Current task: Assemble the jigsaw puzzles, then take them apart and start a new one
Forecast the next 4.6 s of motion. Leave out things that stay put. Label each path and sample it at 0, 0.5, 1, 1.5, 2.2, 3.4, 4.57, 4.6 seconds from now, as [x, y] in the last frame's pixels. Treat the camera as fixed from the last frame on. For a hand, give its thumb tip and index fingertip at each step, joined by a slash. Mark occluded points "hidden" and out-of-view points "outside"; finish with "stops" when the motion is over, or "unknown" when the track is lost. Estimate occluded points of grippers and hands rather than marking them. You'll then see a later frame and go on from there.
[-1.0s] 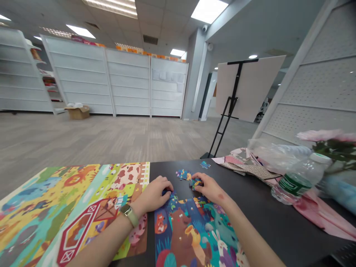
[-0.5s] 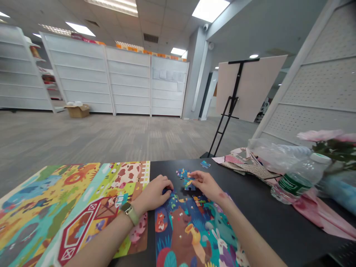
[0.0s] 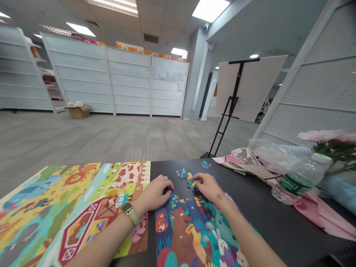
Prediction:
puzzle piece with orange moon: [190, 176] [189, 174] [192, 174] [181, 194] [182, 197] stops
left hand: [169, 192]/[172, 193] [168, 192]/[172, 193] [169, 192]/[173, 193] [170, 192]/[175, 191] [169, 193]/[178, 196] [167, 195]/[178, 200] [173, 194]/[184, 199] [173, 194]/[184, 199]
right hand: [197, 183]/[191, 181] [192, 178]/[190, 172] [194, 172]/[191, 167] [183, 187]/[176, 185] [182, 190]/[179, 189] [194, 186]/[193, 184] [211, 172]/[204, 168] [213, 172]/[205, 169]

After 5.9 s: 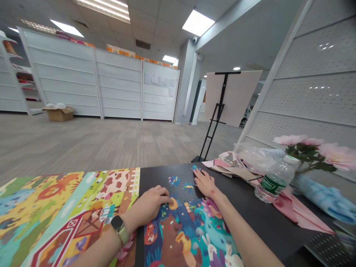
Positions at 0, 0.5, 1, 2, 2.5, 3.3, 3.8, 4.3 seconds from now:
dark blue patterned puzzle piece: [187, 186] [187, 186] [187, 186] [187, 186] [189, 184] [192, 190] [194, 196] [191, 194]
teal puzzle piece: [195, 169] [205, 178] [185, 187] [184, 195] stops
left hand: [163, 201]/[174, 205] [163, 201]/[173, 205] [162, 200]/[173, 205] [180, 222]/[187, 207] stops
right hand: [198, 178]/[193, 172] [210, 182]/[202, 173] [189, 186]/[187, 179] [203, 172]/[196, 171] [192, 186]/[191, 180] [193, 187]/[189, 184] [192, 195]/[187, 192] [204, 180]/[203, 177]

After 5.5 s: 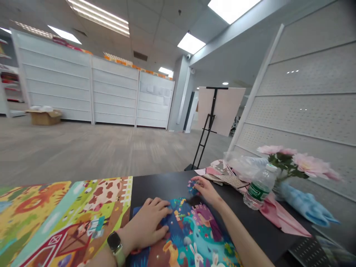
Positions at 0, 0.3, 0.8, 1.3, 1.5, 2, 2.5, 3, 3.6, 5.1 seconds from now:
dark blue forest animal puzzle: [181, 237] [181, 237] [181, 237] [181, 237] [181, 237] [181, 237] [181, 237] [181, 237] [181, 237] [206, 205]
farm puzzle with red barn: [78, 224] [78, 224] [78, 224] [78, 224] [78, 224] [78, 224] [78, 224] [78, 224] [78, 224] [94, 249]
blue and pink puzzle piece: [192, 185] [192, 195] [190, 195] [190, 198] [191, 197] [191, 198] [190, 199] [190, 199] [190, 199] hidden
blue corner puzzle piece: hidden hidden [193, 187] [193, 187] [193, 187] [193, 187] [195, 189] [198, 191] [199, 197] hidden
left hand: [168, 230]/[175, 216] [167, 229]/[175, 215] [168, 228]/[175, 215] [168, 227]/[175, 215] [168, 227]/[175, 215] [168, 227]/[176, 214] [168, 227]/[174, 215] [167, 227]/[175, 215] [167, 228]/[174, 215] outside/[136, 232]
right hand: [192, 186]/[191, 182] [191, 189]/[191, 182] [191, 193]/[190, 185] [190, 194]/[188, 190] [192, 189]/[188, 193] [190, 201]/[187, 197] [196, 189]/[197, 185] [200, 190]/[197, 187] [199, 200]/[197, 195] [201, 216]/[195, 197]

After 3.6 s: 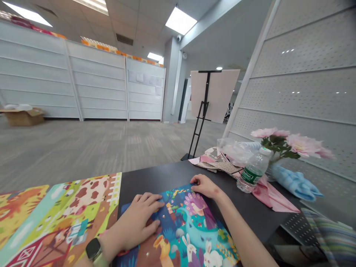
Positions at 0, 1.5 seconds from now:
dark blue forest animal puzzle: [174, 231] [200, 193]
farm puzzle with red barn: [62, 226] [74, 257]
left hand: [158, 222]/[166, 208] outside/[123, 232]
right hand: [193, 189]/[191, 185] [194, 205]/[189, 187]

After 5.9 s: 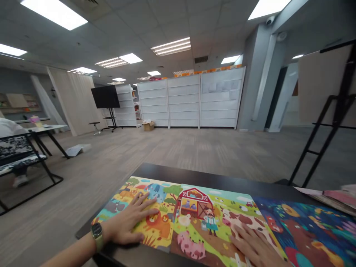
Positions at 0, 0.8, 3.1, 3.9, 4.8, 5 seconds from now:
dark blue forest animal puzzle: [311, 237] outside outside stops
farm puzzle with red barn: hidden [215, 231] [215, 231] [219, 239] [223, 265] [224, 263]
yellow safari puzzle with lion: [144, 209] hidden [156, 203] stops
puzzle piece with pink pig: [188, 246] [188, 246] [188, 246] hidden hidden outside

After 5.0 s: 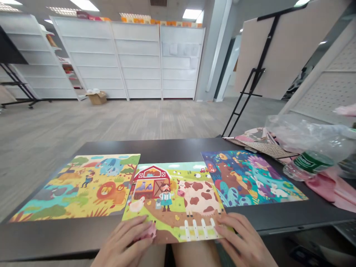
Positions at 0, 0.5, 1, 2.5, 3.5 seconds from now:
puzzle piece with pink pig: [145, 231] [150, 230] [144, 209] [163, 179] [158, 172]
puzzle piece with white fence: [211, 228] [209, 222] [205, 204] [176, 182] [184, 188]
left hand: [141, 245]/[154, 241] [139, 240]/[154, 233] [143, 209]/[153, 199] [169, 183]/[174, 175] [143, 170]/[149, 163]
right hand: [223, 236]/[215, 229] [222, 223]/[213, 221] [208, 200]/[203, 196] [181, 181]/[183, 184] [200, 165]/[202, 160]

